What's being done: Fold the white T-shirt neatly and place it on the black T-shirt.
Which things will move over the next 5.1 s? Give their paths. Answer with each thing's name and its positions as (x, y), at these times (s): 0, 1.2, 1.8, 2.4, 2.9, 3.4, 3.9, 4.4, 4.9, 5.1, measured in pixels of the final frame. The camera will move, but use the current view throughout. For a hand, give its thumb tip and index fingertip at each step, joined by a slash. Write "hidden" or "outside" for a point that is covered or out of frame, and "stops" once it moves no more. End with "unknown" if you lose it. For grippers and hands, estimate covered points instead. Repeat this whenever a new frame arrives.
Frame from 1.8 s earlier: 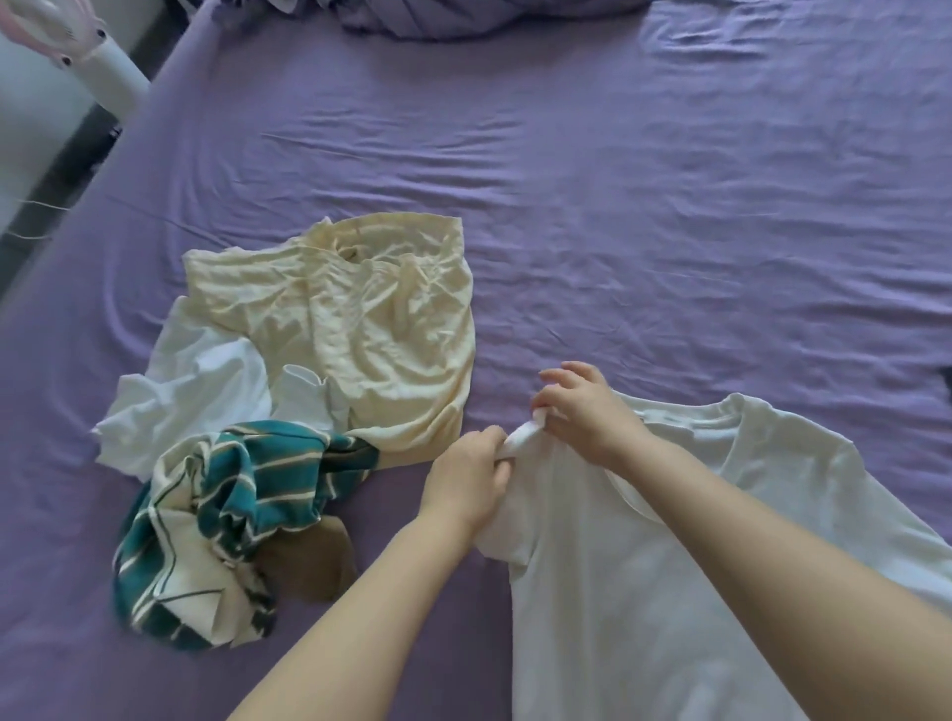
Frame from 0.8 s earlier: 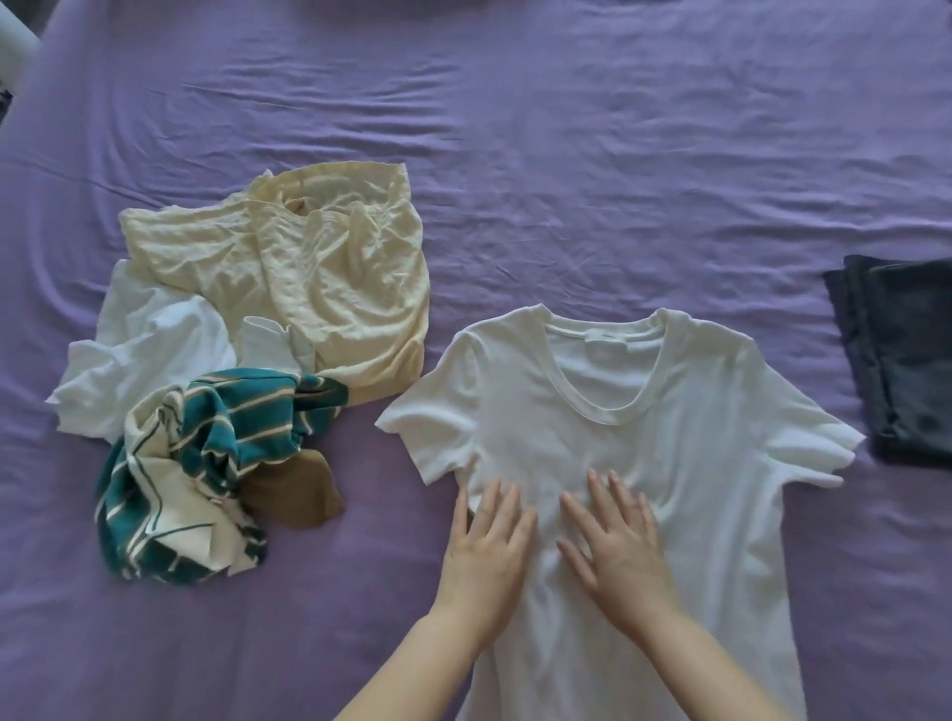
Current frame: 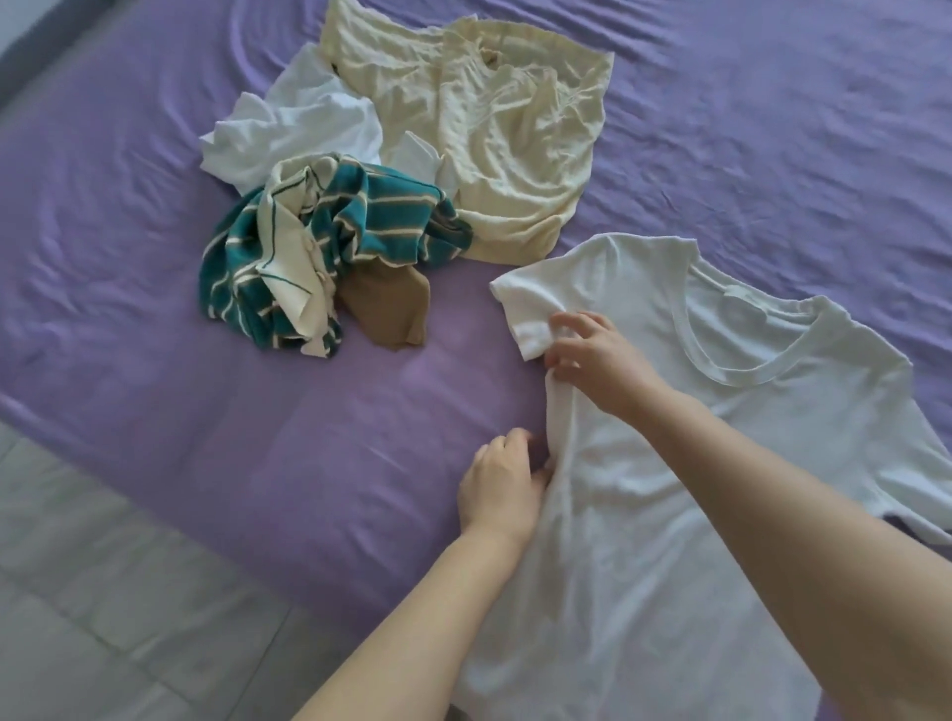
white short-sleeved T-shirt: (692, 528) (691, 524) (676, 534) (660, 534) (665, 541) (679, 552) (714, 569) (712, 545) (719, 515) (713, 510)
left hand: (544, 455)/(528, 444) (487, 548)/(459, 550) (458, 626)/(448, 601) (530, 720)/(568, 670) outside outside (810, 708)/(828, 696) (845, 617)/(865, 632) (886, 561)/(870, 570) (882, 549)/(866, 559)
right hand: (557, 366)/(550, 362) (523, 518)/(545, 464) (499, 639)/(524, 567) outside/(633, 684) outside outside outside outside outside (860, 679)/(855, 662)

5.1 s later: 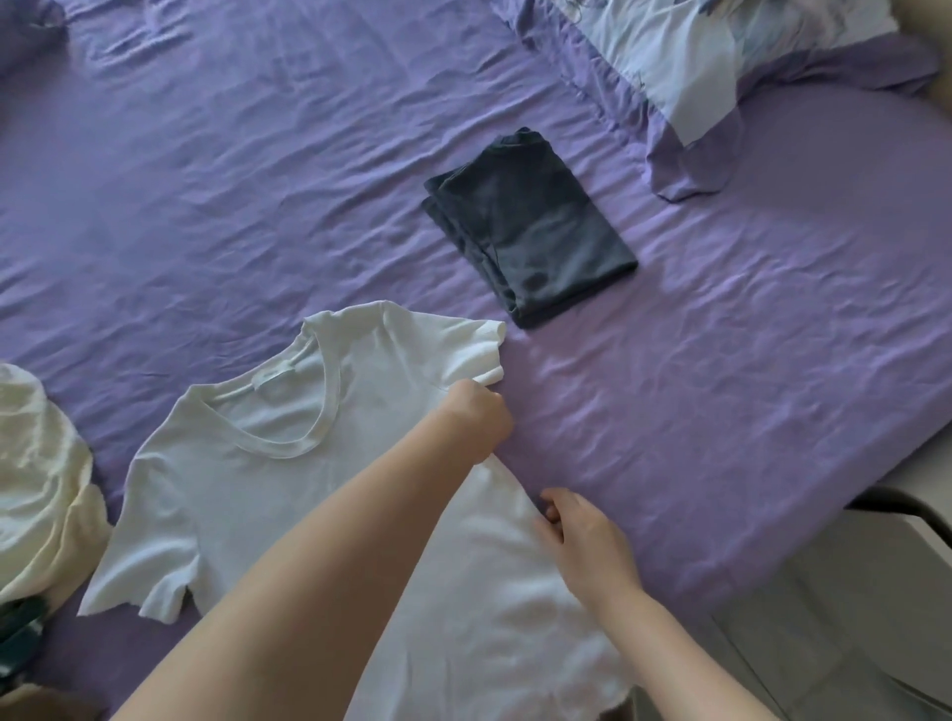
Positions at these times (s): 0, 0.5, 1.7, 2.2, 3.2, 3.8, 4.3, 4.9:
white short-sleeved T-shirt: (372, 543) (354, 528) (375, 499) (375, 502) (356, 516) (300, 530) (327, 524) (372, 554)
left hand: (476, 423)/(486, 428) (453, 404)/(461, 378) (386, 329)/(384, 333) (403, 364)/(398, 355) (136, 549)/(92, 543) (168, 516)/(160, 497) (214, 543)/(205, 506) (347, 608)/(325, 544)
right hand: (538, 508)/(540, 491) (495, 392)/(503, 370) (457, 416)/(429, 396) (433, 406)/(416, 373) (268, 512)/(240, 458) (117, 485)/(114, 460) (220, 476)/(175, 463) (379, 582)/(354, 531)

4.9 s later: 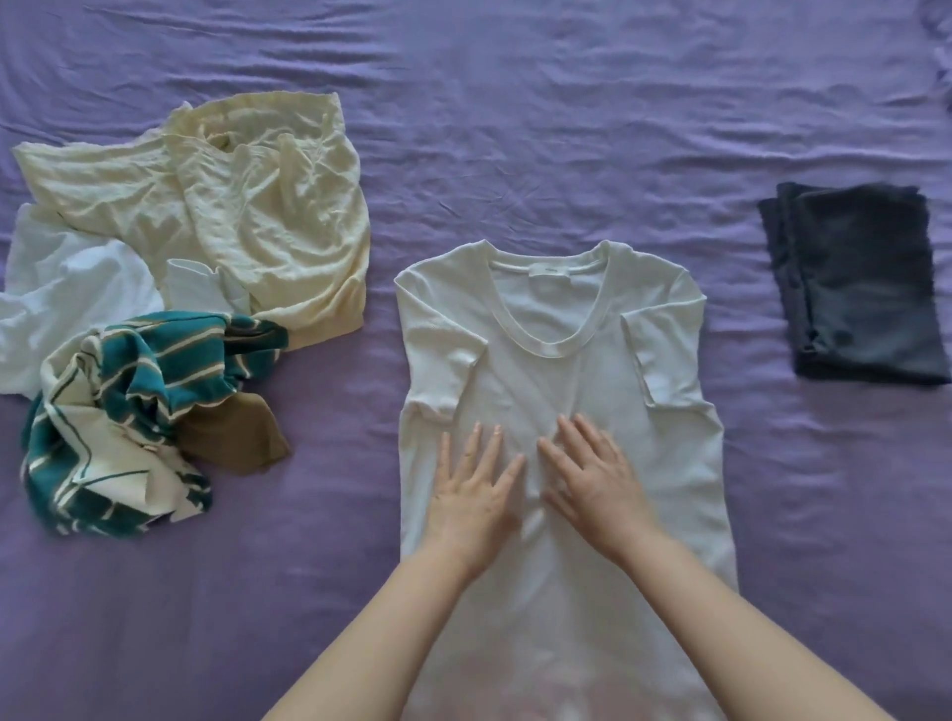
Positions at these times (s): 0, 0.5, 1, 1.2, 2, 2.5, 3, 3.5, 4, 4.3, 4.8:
white short-sleeved T-shirt: (558, 476) (561, 481) (563, 485) (570, 493) (580, 488) (567, 435) (559, 406) (563, 398) (562, 386) (561, 362) (561, 364)
left hand: (516, 505)/(523, 441) (569, 692)/(574, 664) outside/(548, 692) outside (560, 613)/(544, 578) (466, 421)/(470, 425) (484, 324)/(476, 317) (498, 394)/(489, 386) (407, 301)/(413, 304) (418, 256)/(402, 253) (573, 320)/(544, 267)
right hand: (549, 502)/(546, 447) (604, 693)/(589, 623) outside/(614, 709) outside/(620, 716) (650, 574)/(642, 571) (654, 387)/(633, 379) (643, 324)/(641, 317) (661, 355)/(653, 328) (683, 300)/(684, 298) (668, 261)/(681, 241) (625, 290)/(619, 251)

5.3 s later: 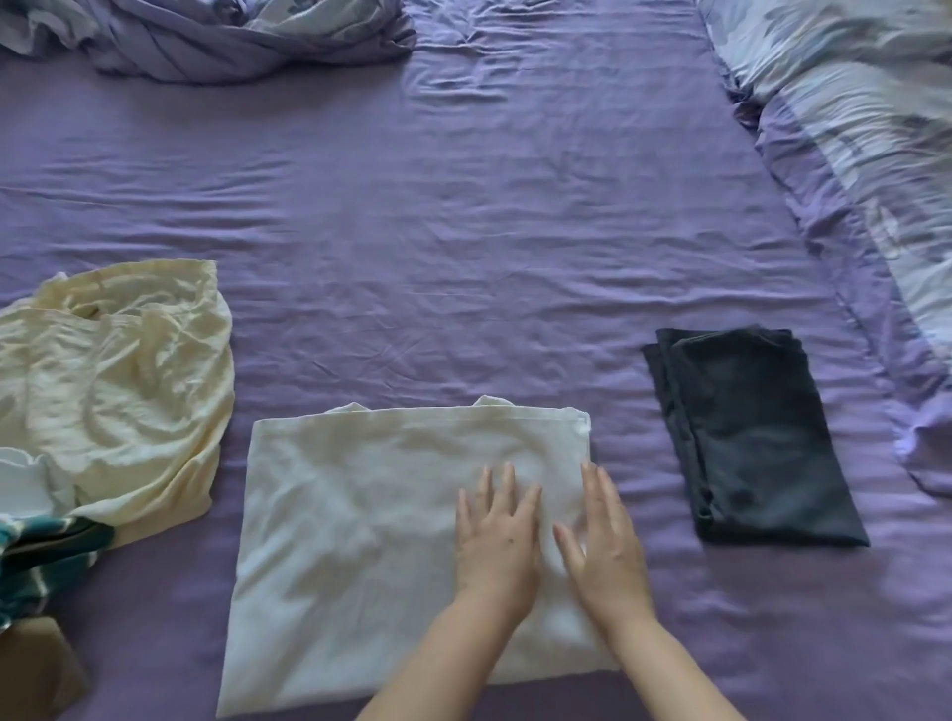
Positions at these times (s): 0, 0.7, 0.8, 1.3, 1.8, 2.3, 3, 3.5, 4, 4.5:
white short-sleeved T-shirt: (416, 550) (383, 547) (375, 548) (365, 544) (338, 554) (307, 561) (317, 557) (334, 557) (565, 503) (799, 438)
left hand: (533, 517)/(538, 474) (526, 498)/(507, 425) (496, 493)/(488, 409) (440, 470)/(400, 389) (316, 433)/(316, 419) (263, 444)/(254, 446) (284, 533)/(221, 515) (295, 503)/(304, 509) (494, 433)/(517, 424) (725, 379)/(744, 362)
right hand: (554, 527)/(583, 461) (477, 613)/(493, 513) (467, 640)/(484, 543) (421, 672)/(417, 629) (270, 683)/(279, 661) (202, 694)/(219, 688) (370, 568)/(407, 516) (396, 503)/(389, 506) (627, 434)/(621, 403) (855, 382)/(844, 357)

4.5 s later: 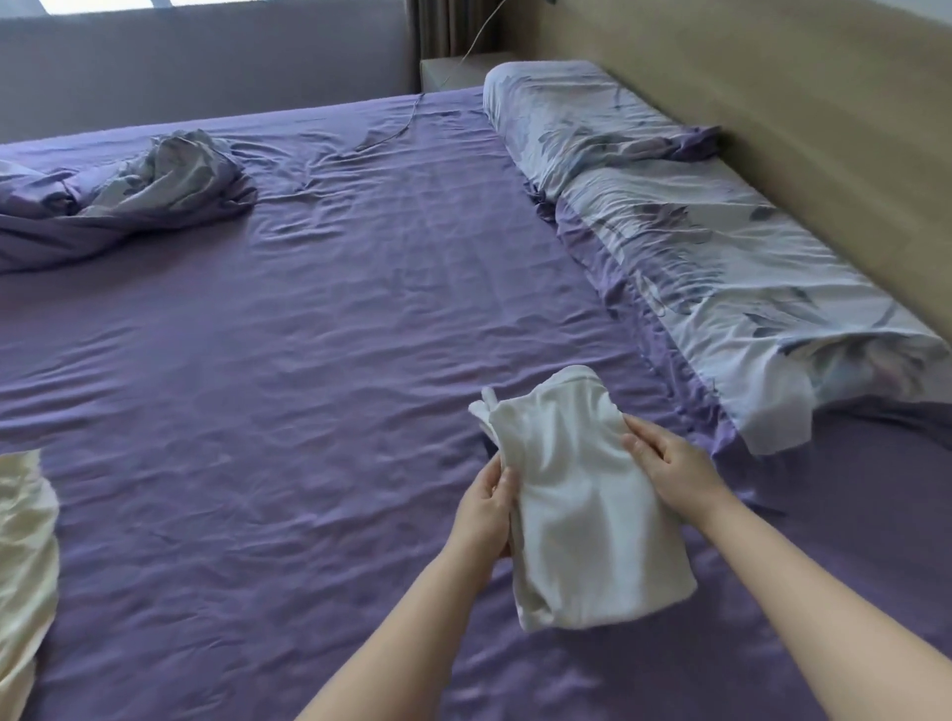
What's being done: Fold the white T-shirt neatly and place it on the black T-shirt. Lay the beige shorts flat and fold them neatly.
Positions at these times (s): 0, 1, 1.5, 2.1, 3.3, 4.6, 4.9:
white short-sleeved T-shirt: (588, 502) (569, 499) (573, 465) stops
beige satin shorts: (22, 572) (22, 572) (22, 572) (22, 572) outside (271, 503) (313, 493)
left hand: (515, 465)/(528, 446) (577, 554)/(532, 463) (494, 570)/(462, 540) outside outside unknown
right hand: (623, 440)/(618, 417) (593, 502)/(614, 453) (523, 536)/(539, 498) outside/(141, 693) outside unknown

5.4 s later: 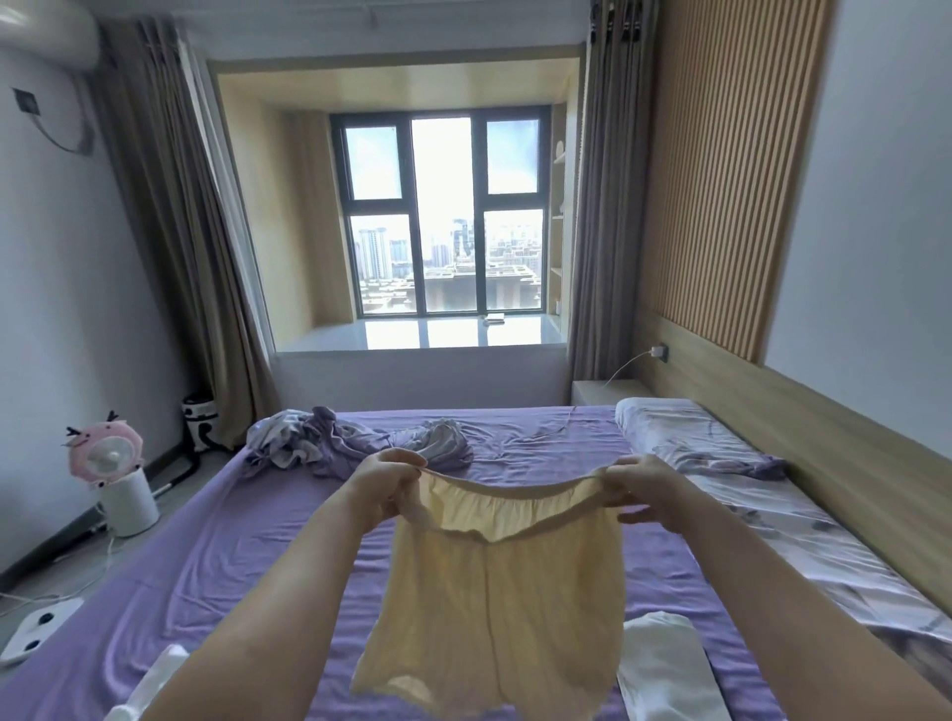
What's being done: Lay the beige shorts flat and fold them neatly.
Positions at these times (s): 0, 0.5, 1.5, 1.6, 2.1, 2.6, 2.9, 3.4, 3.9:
beige satin shorts: (498, 598) (467, 598) (471, 650) (476, 667) outside outside outside outside outside
left hand: (412, 482)/(426, 465) (356, 468)/(366, 476) (378, 542)/(378, 540) (384, 573)/(376, 574) (384, 677)/(382, 684) (396, 703)/(391, 715) (395, 686)/(398, 689) (471, 697)/(482, 682) (487, 710)/(493, 669)
right hand: (596, 477)/(595, 482) (583, 509)/(560, 502) (553, 577)/(548, 564) (556, 614)/(544, 607) (549, 674)/(545, 677) outside (538, 711)/(530, 705) (525, 698)/(548, 678) outside/(573, 702)

